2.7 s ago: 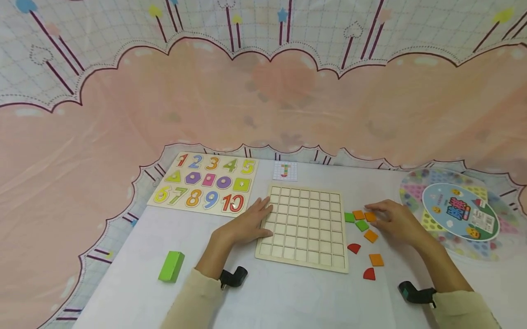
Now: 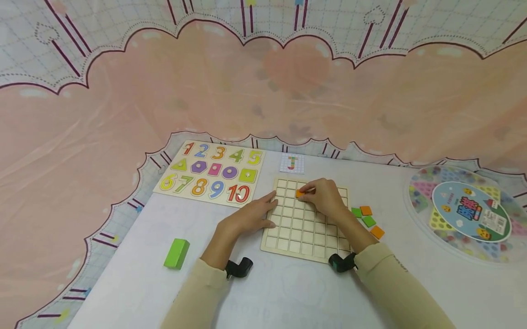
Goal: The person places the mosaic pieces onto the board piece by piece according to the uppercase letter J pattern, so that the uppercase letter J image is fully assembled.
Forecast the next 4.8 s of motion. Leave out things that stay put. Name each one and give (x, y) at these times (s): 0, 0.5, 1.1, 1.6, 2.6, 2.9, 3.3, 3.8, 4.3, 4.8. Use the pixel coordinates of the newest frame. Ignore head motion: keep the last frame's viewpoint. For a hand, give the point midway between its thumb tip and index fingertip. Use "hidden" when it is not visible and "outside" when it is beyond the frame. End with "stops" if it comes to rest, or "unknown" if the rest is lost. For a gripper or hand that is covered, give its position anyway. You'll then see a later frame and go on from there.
right hand: (293, 194) (293, 195) (293, 195) (311, 187) (351, 201) (348, 207) (347, 212) stops

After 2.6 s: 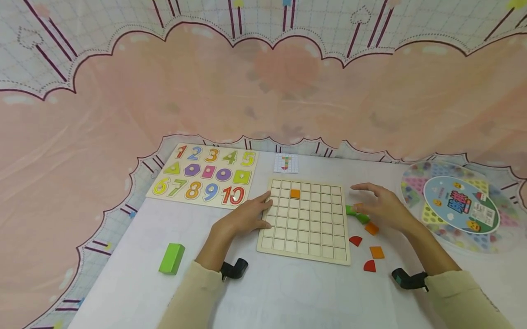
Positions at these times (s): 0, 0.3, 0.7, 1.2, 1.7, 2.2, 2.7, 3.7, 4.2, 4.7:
green square tile: (350, 209) (350, 209) (350, 209) (351, 210) (351, 211) (351, 208) (349, 195) (309, 193) stops
right hand: (345, 199) (342, 205) (341, 209) (343, 212) (343, 213) (343, 210) (342, 198) (302, 195) (299, 196) (298, 197)

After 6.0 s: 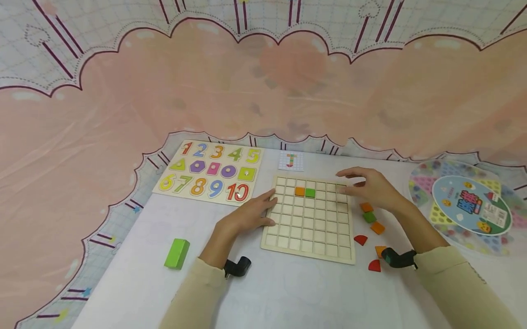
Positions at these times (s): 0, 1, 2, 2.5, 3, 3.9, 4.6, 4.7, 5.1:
orange square tile: (366, 207) (366, 207) (368, 208) (351, 197) (329, 191) (320, 194) stops
right hand: (332, 183) (357, 207) (356, 210) (342, 198) (320, 192) (312, 195) stops

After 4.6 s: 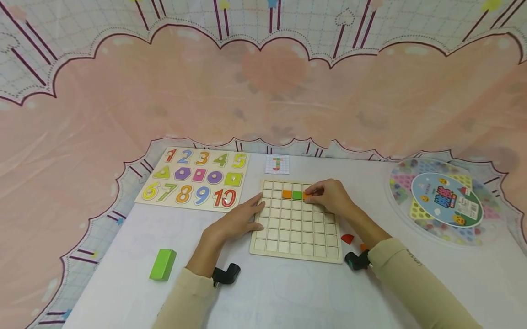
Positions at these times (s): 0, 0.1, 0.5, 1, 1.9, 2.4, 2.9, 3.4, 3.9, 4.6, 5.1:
orange square tile: (363, 227) (363, 227) (363, 227) (363, 227) (363, 227) (363, 227) (363, 227) (363, 226) (363, 226) (362, 226) (343, 205)
right hand: (299, 197) (299, 197) (299, 198) (300, 197) (345, 201) (352, 224) (352, 227) (353, 228) (353, 227) (354, 227) (335, 206)

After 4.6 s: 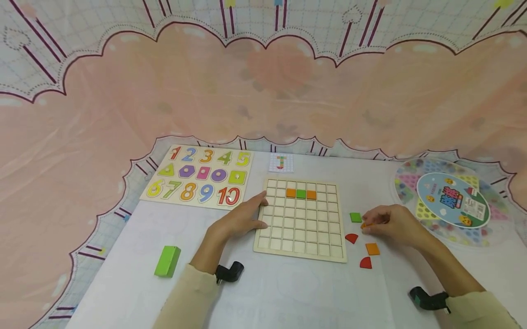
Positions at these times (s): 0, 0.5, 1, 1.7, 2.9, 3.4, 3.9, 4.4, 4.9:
orange square tile: (366, 226) (347, 204) (316, 204) (300, 202) stops
right hand: (358, 227) (339, 206) (309, 205) (294, 205) (295, 205) (311, 196) (339, 201) (346, 213) (346, 215)

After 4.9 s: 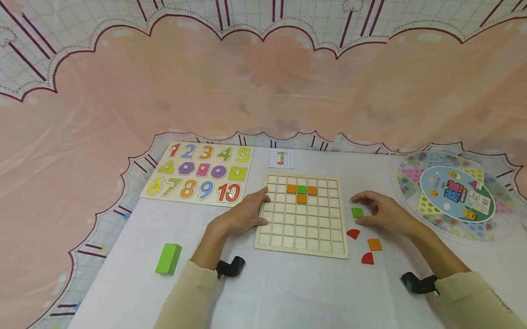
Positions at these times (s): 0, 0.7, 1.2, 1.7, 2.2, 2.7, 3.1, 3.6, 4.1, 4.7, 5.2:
green square tile: (357, 212) (357, 213) (356, 209) (333, 205) (306, 210) (301, 209) stops
right hand: (347, 210) (348, 216) (346, 212) (325, 209) (301, 212) (295, 212) (295, 212) (295, 213) (295, 213) (311, 197) (346, 203)

